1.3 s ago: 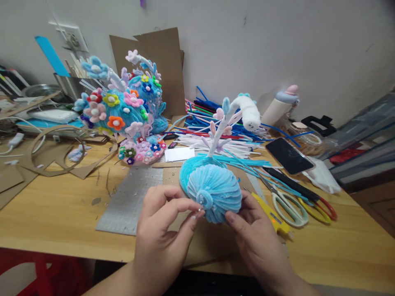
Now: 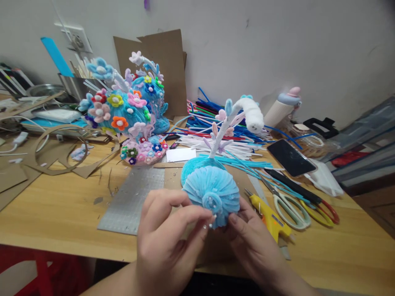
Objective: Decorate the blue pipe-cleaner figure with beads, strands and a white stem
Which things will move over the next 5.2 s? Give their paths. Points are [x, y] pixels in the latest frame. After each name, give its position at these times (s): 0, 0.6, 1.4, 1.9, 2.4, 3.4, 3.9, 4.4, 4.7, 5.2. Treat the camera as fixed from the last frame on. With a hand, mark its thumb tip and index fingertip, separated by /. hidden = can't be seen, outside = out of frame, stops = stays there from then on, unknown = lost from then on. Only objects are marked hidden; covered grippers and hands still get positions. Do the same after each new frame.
blue pipe-cleaner dome with bead strands: [212, 194] [215, 194] [216, 193] [211, 194] [213, 237] [201, 233] [206, 287] outside outside outside
left hand: [198, 211]/[209, 215] [202, 218]/[213, 225] [197, 218]/[211, 221] [206, 219]/[209, 213] outside/[211, 184] [207, 282]/[195, 190] outside/[201, 202] unknown
right hand: [229, 211]/[221, 193] [232, 218]/[225, 194] [226, 219]/[226, 197] [229, 212]/[221, 195] [236, 216]/[218, 220] [225, 208]/[221, 200] [221, 228]/[208, 221] unknown

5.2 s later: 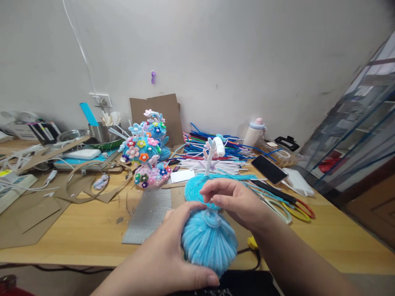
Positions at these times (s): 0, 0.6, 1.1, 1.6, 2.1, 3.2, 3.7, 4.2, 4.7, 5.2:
blue pipe-cleaner dome with bead strands: [209, 241] [206, 238] [211, 246] [204, 229] [207, 219] [214, 215] [215, 217] [210, 220] [210, 219] [209, 214]
left hand: [218, 287]/[205, 206] [215, 281]/[201, 208] outside/[207, 212] [208, 259]/[197, 203] [212, 233]/[198, 192] [208, 187]/[207, 194] [208, 187]/[210, 192] [209, 189]/[208, 194] [208, 188]/[207, 193] [206, 187]/[205, 192]
right hand: [211, 200]/[204, 194] [214, 207]/[210, 199] [211, 208]/[209, 204] [208, 200]/[210, 200] [207, 192]/[208, 195] [211, 188]/[211, 191] [210, 190]/[212, 193] [210, 190]/[211, 194] [211, 190]/[212, 193] [224, 187]/[221, 182]

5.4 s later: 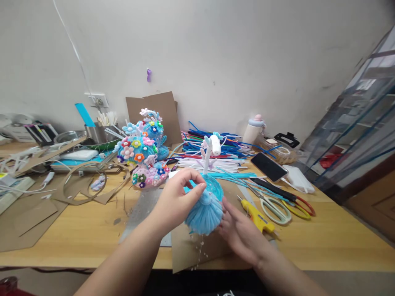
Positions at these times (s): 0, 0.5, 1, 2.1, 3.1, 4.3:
blue pipe-cleaner dome with bead strands: [204, 213] [208, 216] [214, 211] [227, 256] [220, 259] [218, 260]
left hand: [204, 184]/[203, 188] [210, 185]/[209, 189] [218, 182]/[216, 186] [208, 238]/[209, 241] [195, 227]/[195, 238] [194, 236]/[198, 251]
right hand: [221, 196]/[209, 200] [226, 202]/[203, 197] [217, 245]/[222, 183] outside/[212, 212] outside/[207, 222] outside/[206, 222]

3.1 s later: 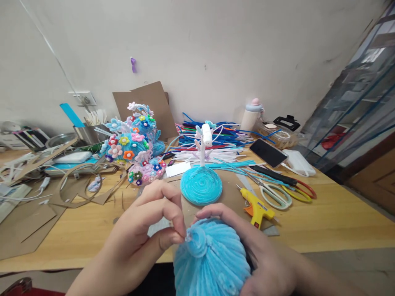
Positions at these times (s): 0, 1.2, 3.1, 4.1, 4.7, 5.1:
blue pipe-cleaner dome with bead strands: [211, 259] [209, 259] [198, 194] [197, 198] [199, 201] [200, 201]
left hand: [183, 226]/[183, 239] [183, 236]/[186, 253] [187, 192]/[189, 195] [186, 189]/[188, 187] [187, 197]/[187, 199] [189, 198]/[188, 200]

